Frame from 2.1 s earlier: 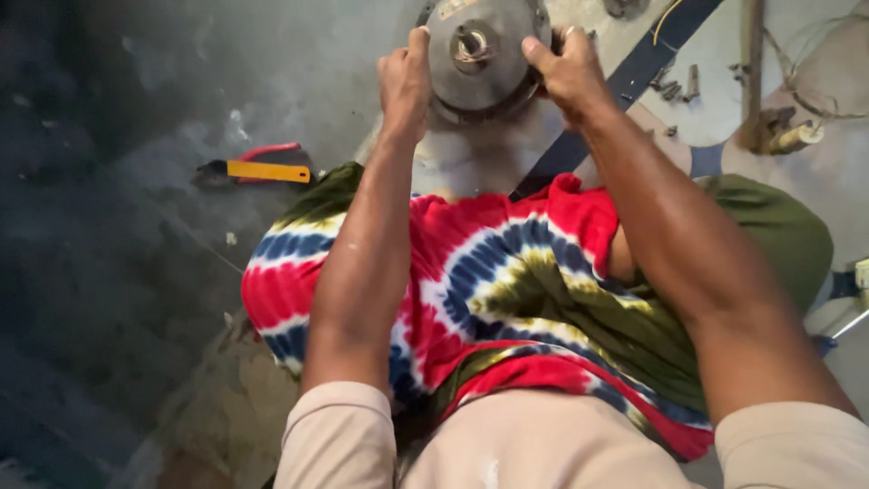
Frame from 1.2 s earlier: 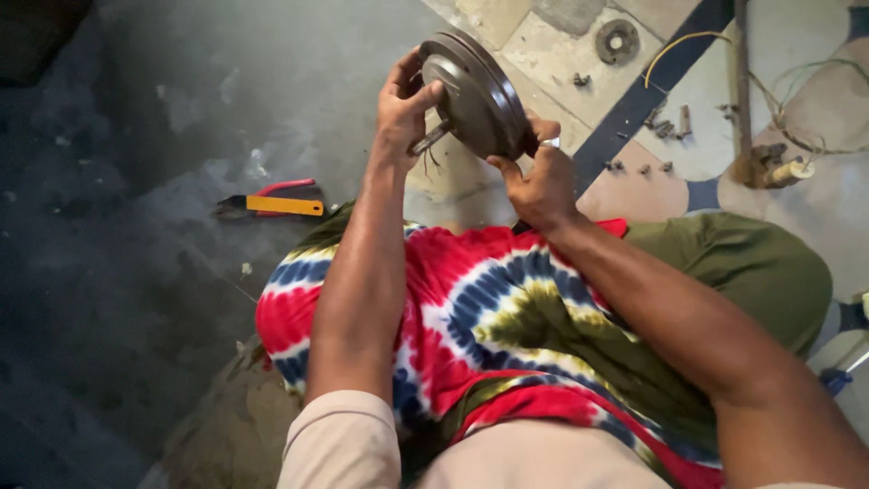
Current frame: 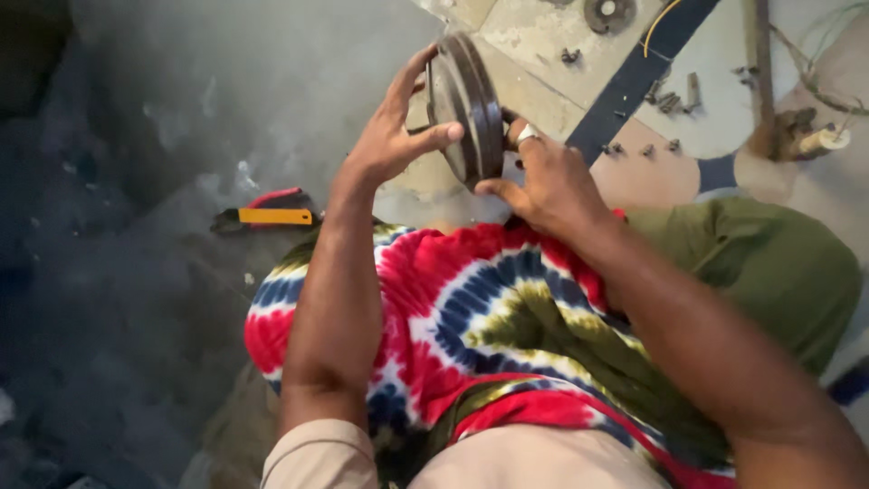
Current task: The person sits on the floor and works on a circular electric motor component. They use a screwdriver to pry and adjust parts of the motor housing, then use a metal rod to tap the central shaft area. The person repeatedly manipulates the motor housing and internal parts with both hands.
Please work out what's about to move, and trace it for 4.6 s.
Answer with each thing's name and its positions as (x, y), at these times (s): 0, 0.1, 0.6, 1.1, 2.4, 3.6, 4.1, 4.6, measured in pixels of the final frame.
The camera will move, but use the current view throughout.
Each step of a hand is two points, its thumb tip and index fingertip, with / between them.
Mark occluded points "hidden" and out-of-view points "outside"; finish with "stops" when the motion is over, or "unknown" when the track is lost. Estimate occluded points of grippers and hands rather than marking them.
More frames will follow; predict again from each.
round metal fan motor: (466, 109) (466, 112) (455, 117) (455, 111) (455, 111) (454, 114) (438, 96) (436, 83)
left hand: (458, 137)/(431, 49) (459, 144)/(432, 56) (462, 150)/(431, 58) (471, 144)/(428, 53) (480, 174)/(415, 50) (426, 134)/(426, 130) (441, 100)/(426, 102) (426, 96)/(430, 98)
right hand: (476, 187)/(505, 135) (477, 192)/(502, 146) (471, 190)/(498, 109) (481, 179)/(491, 95) (474, 139)/(483, 97) (458, 137)/(474, 90) (464, 185)/(450, 90) (437, 148)/(466, 82)

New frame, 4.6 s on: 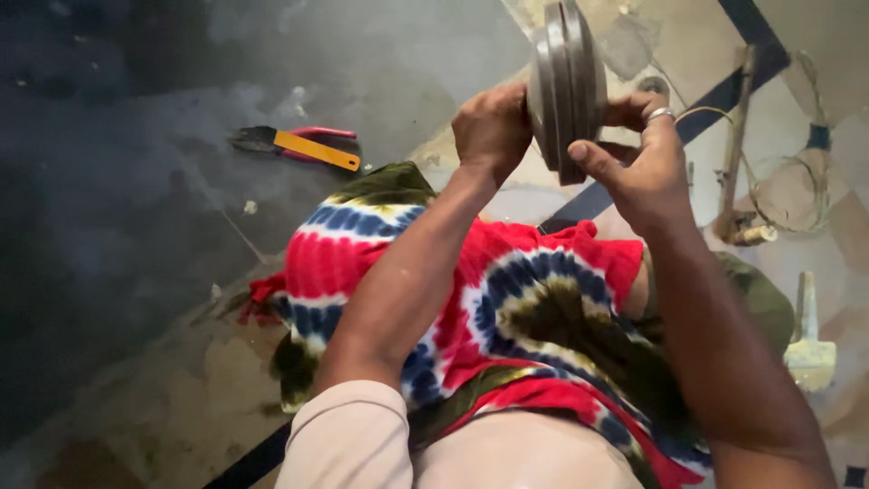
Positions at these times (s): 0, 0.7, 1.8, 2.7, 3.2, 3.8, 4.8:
round metal fan motor: (566, 91) (549, 103) (567, 106) (554, 98) (562, 101) stops
blue-handled screwdriver: (804, 403) (804, 403) (804, 403) (701, 295) (636, 227) (612, 217) (550, 209)
left hand: (529, 99)/(530, 103) (510, 98)/(514, 93) (570, 96)/(573, 34) (565, 77)/(554, 25) (569, 77)/(554, 28) (565, 71)/(543, 27) (581, 103)/(549, 22)
right hand: (578, 146)/(611, 100) (558, 161)/(583, 120) (660, 183)/(689, 142) (762, 433)/(777, 440) (635, 247)/(636, 214) (614, 232)/(609, 206) (531, 225)/(547, 199)

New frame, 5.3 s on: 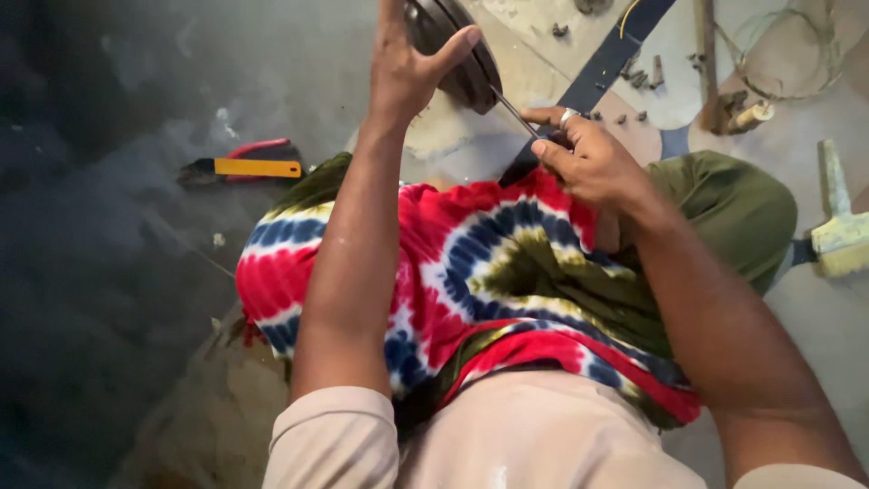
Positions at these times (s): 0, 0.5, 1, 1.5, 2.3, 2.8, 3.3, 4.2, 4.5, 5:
round metal fan motor: (456, 49) (448, 42) (451, 51) (451, 47) (446, 47) (447, 41) (441, 40) (435, 32) stops
blue-handled screwdriver: (535, 134) (506, 151) (488, 155) (529, 133) (537, 154) (501, 150) (512, 136) (514, 110) (473, 140) (469, 141)
left hand: (472, 36)/outside (455, 25)/outside (453, 26)/outside (452, 17)/outside (437, 6)/outside (435, 1)/outside (430, 4)/outside (441, 14)/outside stops
right hand: (535, 148)/(522, 121) (499, 152)/(505, 107) (473, 178)/(479, 151) (522, 154)/(501, 133) (532, 170)/(529, 141) (484, 156)/(482, 129) (498, 143)/(488, 123) (502, 128)/(500, 109) (444, 150)/(441, 150) (435, 142)/(434, 144)

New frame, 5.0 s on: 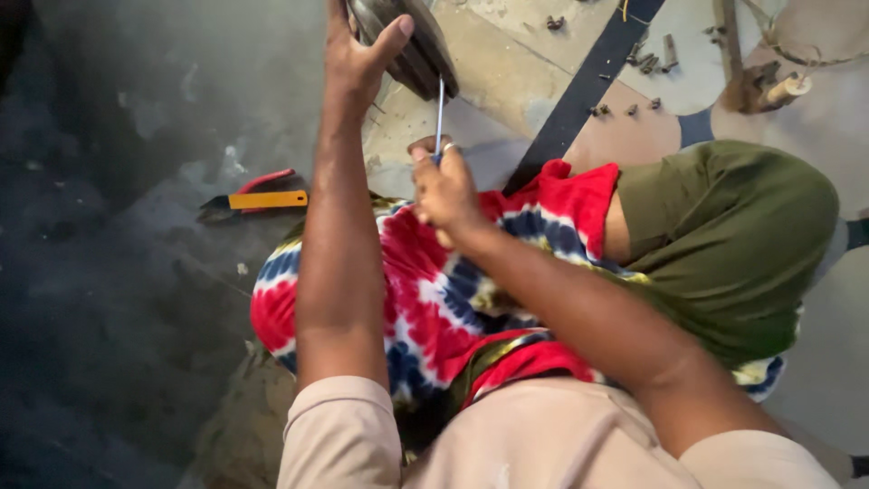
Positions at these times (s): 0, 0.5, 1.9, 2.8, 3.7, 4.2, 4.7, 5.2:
round metal fan motor: (406, 41) (405, 40) (397, 32) (408, 32) (386, 27) (392, 28) (413, 49) (399, 44)
blue-handled screwdriver: (439, 147) (451, 140) (485, 133) (449, 150) (463, 114) (467, 127) (501, 137) (489, 120)
left hand: (404, 25)/outside (413, 30)/outside (393, 16)/outside (409, 10)/outside (393, 94)/(326, 34) (380, 70)/(374, 63) (411, 105)/(394, 102) (384, 53)/outside
right hand: (416, 149)/(417, 151) (439, 129)/(428, 136) (499, 142)/(490, 126) (448, 138)/(432, 143) (460, 122)/(449, 130) (464, 137)/(463, 141) (497, 140)/(506, 138) (488, 126)/(497, 136)

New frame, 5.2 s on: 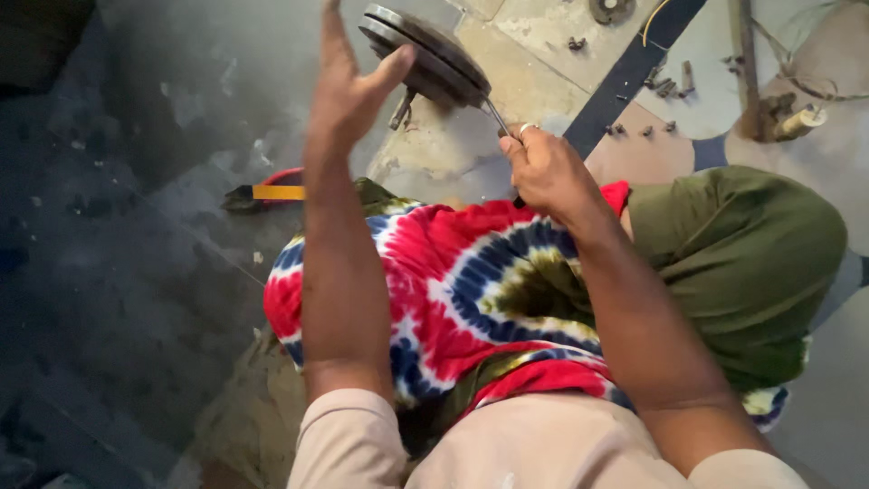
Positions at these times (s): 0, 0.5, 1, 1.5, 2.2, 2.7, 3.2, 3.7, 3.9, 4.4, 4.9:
round metal fan motor: (426, 57) (408, 43) (414, 46) (415, 48) (425, 44) (432, 45) (428, 59) (427, 58) (424, 57) (440, 87) (449, 79)
blue-handled screwdriver: (506, 133) (469, 118) (479, 123) (458, 146) (467, 132) (481, 122) (478, 140) (481, 140) (483, 180) (507, 77) (501, 86)
left hand: (411, 65)/outside (417, 22)/outside (425, 27)/outside (429, 25)/outside (430, 37)/outside (437, 55)/outside (450, 71)/(398, 5) (441, 63)/(383, 4) (439, 66)/(377, 1) (467, 134)/(417, 51) (474, 130)/(429, 34)
right hand: (504, 139)/(513, 149) (477, 135)/(472, 126) (476, 140)/(470, 140) (446, 150)/(442, 162) (463, 140)/(454, 155) (464, 140)/(465, 147) (452, 126)/(454, 134) (466, 144)/(460, 152) (479, 193)/(483, 191) (472, 97)/(490, 66) (464, 82)/(476, 66)

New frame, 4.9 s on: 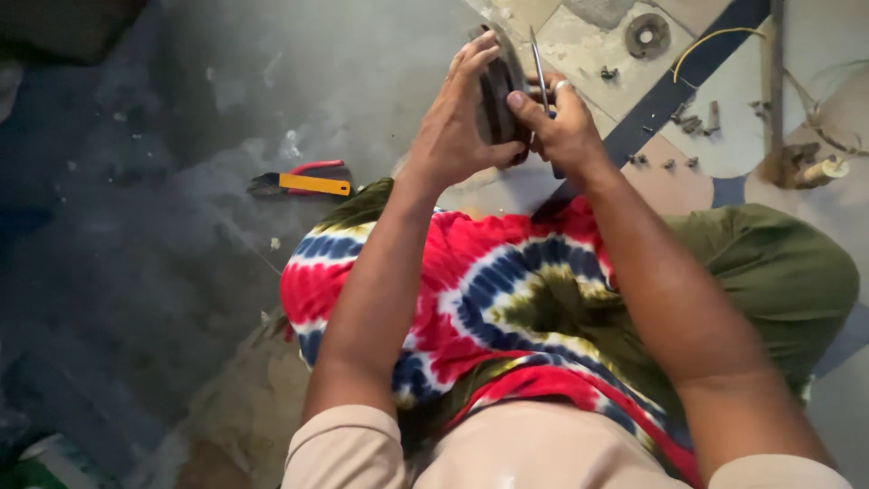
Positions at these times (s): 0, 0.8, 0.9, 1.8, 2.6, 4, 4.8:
round metal fan motor: (500, 92) (501, 103) (501, 106) (524, 107) (506, 119) (500, 110) (499, 93)
blue-handled screwdriver: (547, 106) (553, 112) (554, 112) (572, 108) (556, 121) (556, 108) (596, 141)
left hand: (518, 144)/(493, 47) (516, 140)/(490, 45) (514, 147)/(488, 48) (532, 163)/(491, 59) (516, 144)/(478, 67) (469, 131)/(464, 110) (463, 121)/(461, 110)
right hand: (515, 97)/(523, 83) (523, 119)/(533, 97) (523, 114)/(533, 94) (541, 111)/(554, 98) (522, 128)/(543, 107) (531, 110)/(537, 95) (590, 149)/(594, 140)

